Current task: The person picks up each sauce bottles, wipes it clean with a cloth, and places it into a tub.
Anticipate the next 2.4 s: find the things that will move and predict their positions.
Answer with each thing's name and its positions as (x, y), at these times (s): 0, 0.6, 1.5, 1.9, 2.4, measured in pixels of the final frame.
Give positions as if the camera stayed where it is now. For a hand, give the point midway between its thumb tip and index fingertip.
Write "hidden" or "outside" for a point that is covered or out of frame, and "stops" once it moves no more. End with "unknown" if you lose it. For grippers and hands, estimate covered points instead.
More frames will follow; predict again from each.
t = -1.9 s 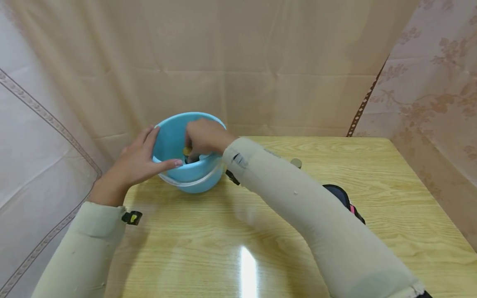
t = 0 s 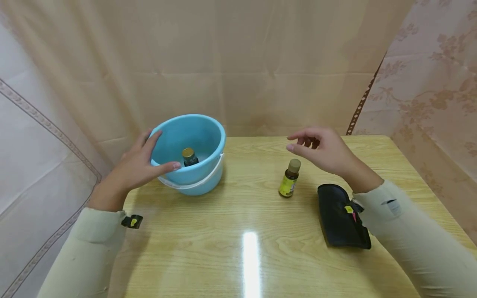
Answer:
sauce bottle with yellow-green label: (289, 179) (290, 179) (287, 169) (271, 138) (237, 110)
right hand: (288, 144) (293, 167) (289, 158) (271, 125) (234, 94)

